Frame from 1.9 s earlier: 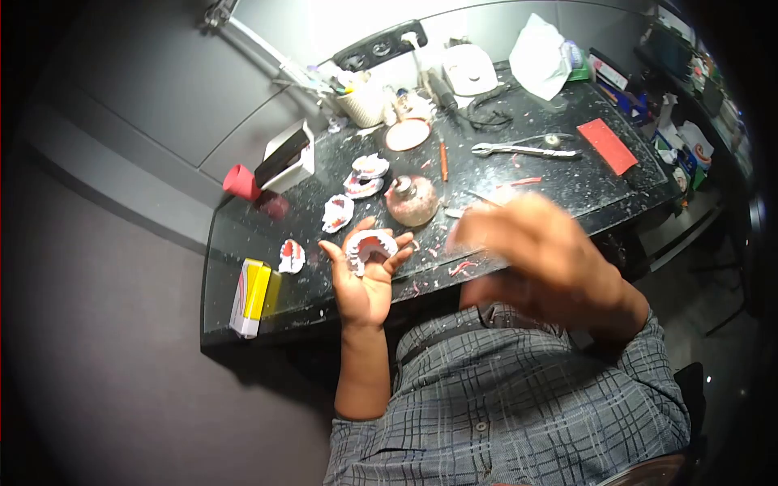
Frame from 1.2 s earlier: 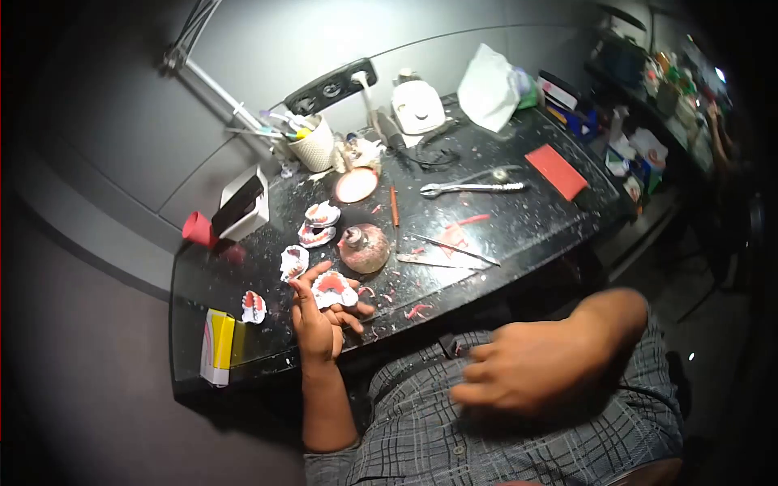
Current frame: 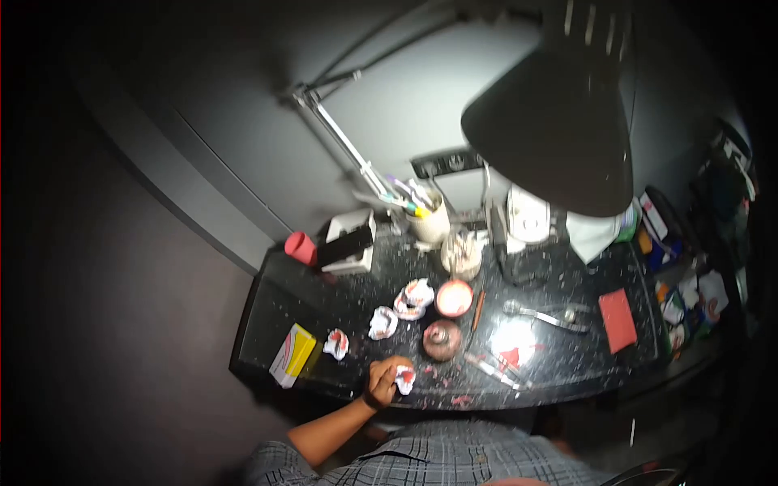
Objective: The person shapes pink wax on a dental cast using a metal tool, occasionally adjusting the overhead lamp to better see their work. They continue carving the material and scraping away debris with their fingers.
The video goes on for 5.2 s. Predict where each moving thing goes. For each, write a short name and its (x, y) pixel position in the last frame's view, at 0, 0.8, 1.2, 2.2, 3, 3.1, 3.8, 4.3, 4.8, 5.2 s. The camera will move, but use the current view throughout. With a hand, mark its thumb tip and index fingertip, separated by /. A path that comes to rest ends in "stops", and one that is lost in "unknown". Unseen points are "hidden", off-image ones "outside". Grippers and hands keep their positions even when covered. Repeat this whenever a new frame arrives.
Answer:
white dental cast with pink wax: (405, 379) (386, 380) (387, 373) (390, 375) (388, 371) (388, 370) (398, 362) (399, 363) (399, 372) (400, 375)
articulated desk lamp: (553, 128) (553, 128) (553, 128) (368, 398) (562, 160) (557, 171) (365, 290) stops
left hand: (393, 365)/(409, 366) (364, 359)/(397, 366) (360, 350)/(398, 358) (362, 356)/(401, 352) (365, 357)/(394, 342) (366, 357)/(393, 340) (381, 357)/(394, 329) (393, 361)/(398, 333) (422, 383)/(395, 351) (394, 382)/(399, 361)
right hand: (533, 410)/(538, 411) (556, 421)/(561, 415) outside unknown

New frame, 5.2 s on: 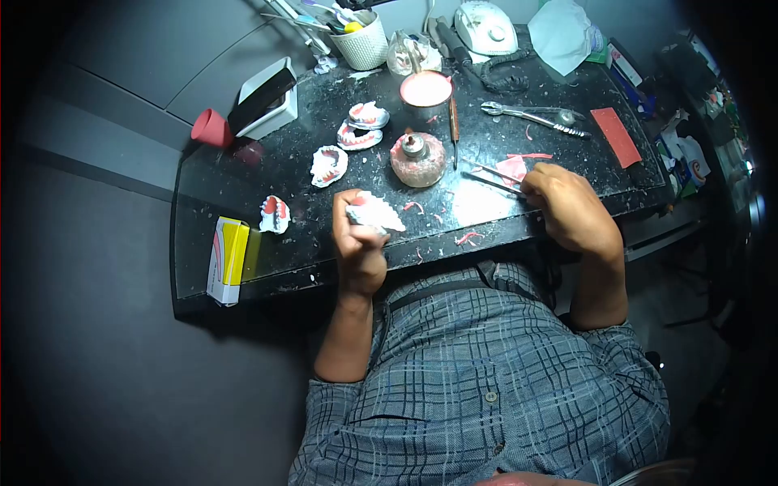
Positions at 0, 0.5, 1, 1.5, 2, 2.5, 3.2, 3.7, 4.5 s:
white dental cast with pink wax: (374, 213) (415, 221) (415, 228) (401, 225) (407, 244) (410, 248) (412, 214) (411, 211) (411, 223)
flat metal wax carving tool: (498, 185) (559, 180) (508, 249) (507, 246) (504, 257) (506, 256) (495, 258) (494, 270) (496, 267)
left hand: (370, 221)/(367, 196) (442, 235)/(406, 207) (448, 240)/(412, 211) (406, 238)/(397, 191) (384, 229)/(415, 190) (388, 229)/(420, 197) (426, 229)/(400, 202) (426, 222)/(407, 203) (421, 233)/(403, 206)
right hand: (536, 194)/(533, 187) (511, 191)/(508, 179) (460, 233)/(457, 209) (458, 238)/(452, 221) (448, 252)/(443, 238) (448, 250)/(443, 238) (444, 232)/(448, 217) stops

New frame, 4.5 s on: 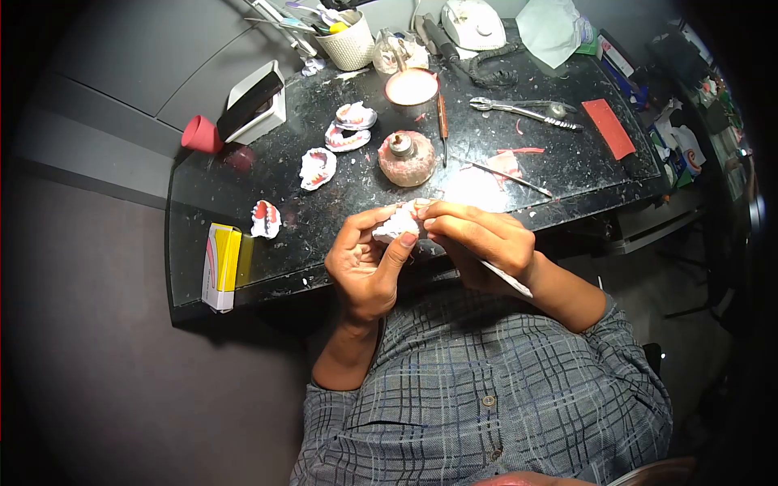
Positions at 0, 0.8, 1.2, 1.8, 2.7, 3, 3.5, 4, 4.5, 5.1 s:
flat metal wax carving tool: (489, 265) (501, 228) (485, 263) (490, 258) (492, 247) (499, 245) (492, 250) (491, 262) (502, 227) (504, 251)
left hand: (410, 233)/(391, 207) (411, 229)/(394, 197) (416, 234)/(396, 209) (414, 235)/(394, 211) (394, 230)/(397, 207) (394, 226)/(395, 205) (393, 227)/(398, 206) (410, 237)/(401, 208) stops
right hand: (439, 233)/(436, 215) (452, 204)/(458, 189) (432, 236)/(437, 218) (437, 233)/(441, 219) (440, 228)/(440, 214) (442, 222)/(444, 210) (438, 229)/(439, 215) (436, 244)/(425, 218) (449, 211)/(438, 192) (441, 240)/(435, 216)

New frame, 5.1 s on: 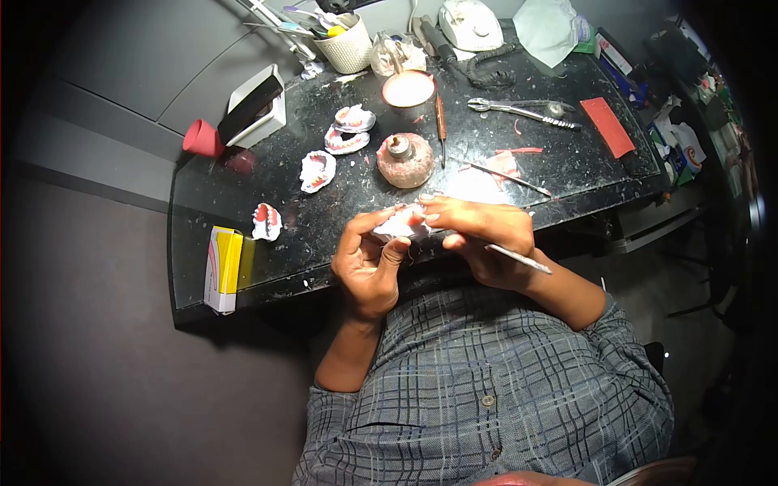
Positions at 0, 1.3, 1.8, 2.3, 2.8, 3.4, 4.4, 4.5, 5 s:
white dental cast with pink wax: (402, 224) (404, 225) (402, 221) (395, 225) (397, 224) (397, 223) (405, 230) (404, 235) (398, 244)
flat metal wax carving tool: (501, 250) (510, 215) (497, 237) (502, 234) (492, 252) (488, 258) (490, 238) (490, 241) (489, 246)
left hand: (409, 237)/(386, 209) (405, 229)/(391, 205) (400, 232)/(386, 202) (368, 226)/(373, 199) (371, 223)/(380, 199) (376, 225)/(382, 203) (368, 211)/(396, 200) (364, 211)/(397, 203) (370, 215)/(404, 212)
right hand: (438, 240)/(431, 217) (460, 192)/(459, 182) (442, 224)/(443, 201) (447, 220)/(448, 200) (433, 240)/(433, 221) (434, 229)/(435, 216) (441, 227)/(439, 216) (437, 239)/(433, 226) (433, 241)/(430, 231)

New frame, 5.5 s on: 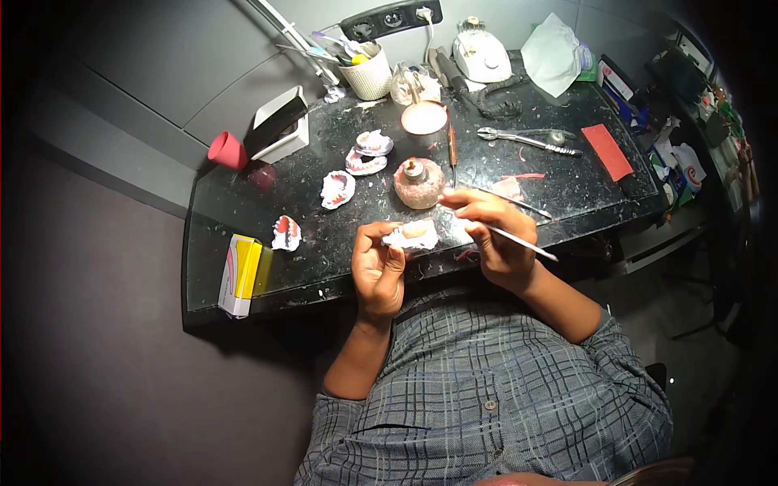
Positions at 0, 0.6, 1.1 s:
white dental cast with pink wax: (412, 236) (411, 234) (387, 226)
flat metal wax carving tool: (508, 236) (505, 254) (528, 226)
left hand: (398, 241)/(390, 223) (407, 250)/(390, 234) (355, 229)/(375, 210)
right hand: (466, 220)/(464, 208) (466, 239)/(449, 217) (492, 214)/(472, 198)

